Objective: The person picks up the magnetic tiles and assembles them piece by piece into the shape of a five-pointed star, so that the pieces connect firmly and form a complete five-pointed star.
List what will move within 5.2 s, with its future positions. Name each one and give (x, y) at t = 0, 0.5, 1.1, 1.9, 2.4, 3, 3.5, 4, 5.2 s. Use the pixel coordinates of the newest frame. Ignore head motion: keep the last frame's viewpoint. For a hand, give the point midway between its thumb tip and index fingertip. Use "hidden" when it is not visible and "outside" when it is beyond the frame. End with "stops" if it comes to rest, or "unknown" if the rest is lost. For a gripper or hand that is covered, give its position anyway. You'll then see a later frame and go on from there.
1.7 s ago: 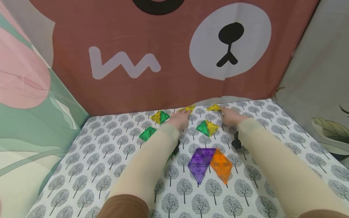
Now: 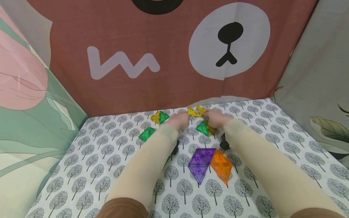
left hand: (189, 119) (190, 118) (189, 116) (189, 148) (187, 163) (187, 163) (186, 163) (186, 162) (190, 162)
right hand: (208, 118) (206, 117) (207, 113) (234, 151) (239, 164) (239, 164) (240, 163) (240, 162) (233, 162)

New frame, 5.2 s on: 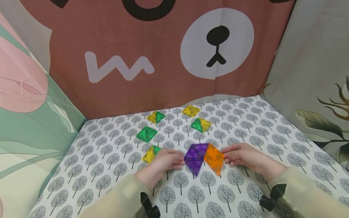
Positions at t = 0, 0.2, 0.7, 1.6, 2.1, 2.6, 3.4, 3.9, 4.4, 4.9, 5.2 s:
purple and orange tile assembly: (204, 157) (205, 157) (205, 158) (204, 157) (204, 157) (203, 159) (203, 160) (203, 161) (203, 162) (203, 165) (203, 165)
left hand: (185, 156) (186, 157) (189, 158) (188, 157) (187, 157) (187, 159) (187, 160) (188, 161) (189, 163) stops
right hand: (225, 154) (223, 154) (223, 156) (224, 155) (223, 155) (222, 158) (220, 160) (220, 161) (219, 163) stops

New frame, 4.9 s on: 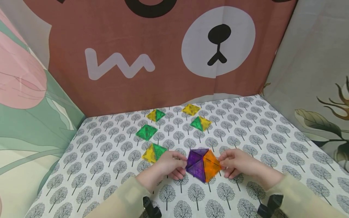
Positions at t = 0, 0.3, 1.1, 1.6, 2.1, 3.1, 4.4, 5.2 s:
yellow and green tile diamond: (154, 153) (154, 153) (154, 153) (154, 153) (156, 154) (158, 158) (194, 144) (200, 146)
left hand: (189, 163) (189, 163) (155, 146) (138, 153) (141, 155) (149, 158) (183, 144) (191, 147)
right hand: (220, 163) (220, 163) (200, 141) (172, 146) (170, 146) (171, 151) (207, 140) (213, 145)

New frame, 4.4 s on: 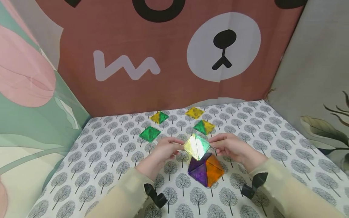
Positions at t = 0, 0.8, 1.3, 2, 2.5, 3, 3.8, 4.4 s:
green triangular magnetic tile: (200, 127) (200, 127) (200, 127) (200, 127) (200, 127) (200, 127) (194, 127) (190, 131)
yellow triangular magnetic tile: (208, 127) (208, 127) (208, 127) (208, 127) (208, 127) (208, 127) (202, 126) (198, 131)
yellow and green tile diamond: (197, 147) (203, 149) stops
left hand: (186, 146) (194, 150) (194, 151) (195, 151) (195, 152) (189, 142) (187, 124) (186, 130)
right hand: (210, 144) (216, 149) (214, 151) (214, 151) (214, 152) (220, 135) (211, 126) (206, 129)

